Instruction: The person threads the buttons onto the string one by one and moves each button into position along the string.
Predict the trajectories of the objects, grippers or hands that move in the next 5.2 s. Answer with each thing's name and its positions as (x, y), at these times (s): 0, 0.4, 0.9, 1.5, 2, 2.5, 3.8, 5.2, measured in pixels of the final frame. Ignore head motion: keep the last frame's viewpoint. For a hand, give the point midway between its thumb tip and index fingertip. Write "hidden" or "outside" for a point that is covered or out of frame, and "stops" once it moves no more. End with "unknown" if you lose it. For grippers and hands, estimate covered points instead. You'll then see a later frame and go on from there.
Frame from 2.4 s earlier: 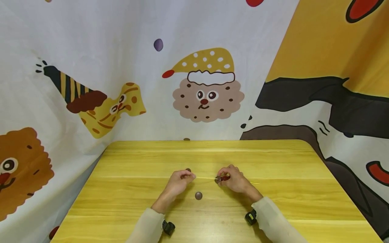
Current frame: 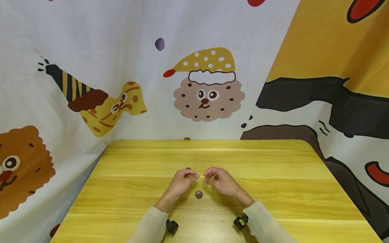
thin yellow string: (210, 178) (210, 179) (210, 181) (210, 185) (211, 185) (211, 185) (210, 186) (212, 179)
left hand: (199, 177) (200, 179) (202, 183) (200, 191) (199, 193) (200, 194) (199, 194) (198, 187)
right hand: (205, 180) (205, 182) (206, 184) (208, 188) (210, 188) (210, 188) (208, 189) (207, 183)

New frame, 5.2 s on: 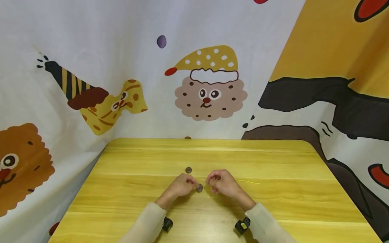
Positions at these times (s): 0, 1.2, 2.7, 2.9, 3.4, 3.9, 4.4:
round brown button: (199, 188) (197, 180) (200, 174) (200, 174) (202, 175) stops
left hand: (199, 188) (196, 181) (199, 174) (200, 175) (202, 176) stops

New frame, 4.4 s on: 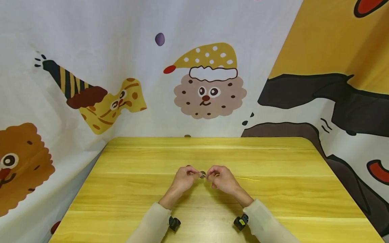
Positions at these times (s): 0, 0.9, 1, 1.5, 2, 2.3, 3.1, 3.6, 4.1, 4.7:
thin yellow string: (217, 175) (215, 173) (211, 171) (208, 177) stops

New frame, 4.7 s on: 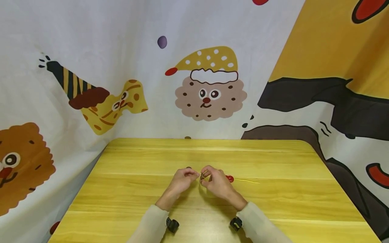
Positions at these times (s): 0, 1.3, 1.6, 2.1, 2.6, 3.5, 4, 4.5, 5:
thin yellow string: (208, 178) (211, 176) (211, 175) (212, 175) (214, 174) (217, 173) (213, 172) stops
round brown button: (202, 177) (205, 175) (205, 175) (206, 175) (208, 174) (211, 174) (215, 173) stops
right hand: (202, 179) (205, 178) (205, 178) (206, 177) (209, 177) (212, 177) (215, 176) (216, 176) (217, 177)

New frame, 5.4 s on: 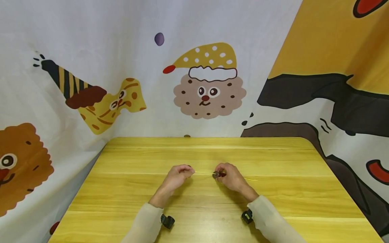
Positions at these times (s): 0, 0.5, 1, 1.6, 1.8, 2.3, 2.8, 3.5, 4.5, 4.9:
right hand: (217, 178) (216, 177) (215, 178) (215, 178) (215, 177) (208, 174) (204, 175) (202, 176) (202, 178) (203, 180)

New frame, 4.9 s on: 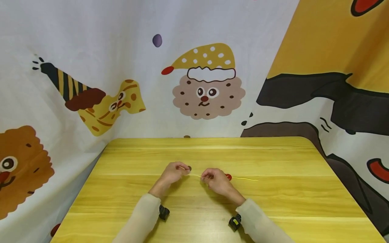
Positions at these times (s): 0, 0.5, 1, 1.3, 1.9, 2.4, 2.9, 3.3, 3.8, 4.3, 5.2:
thin yellow string: (205, 177) (205, 178) (206, 178) (206, 178) (206, 179) (206, 179) (205, 179) (202, 181) (213, 173) (217, 169) (218, 171)
right hand: (203, 180) (202, 181) (203, 182) (202, 183) (202, 183) (202, 183) (201, 184) (198, 186) (204, 175) (208, 170) (207, 172)

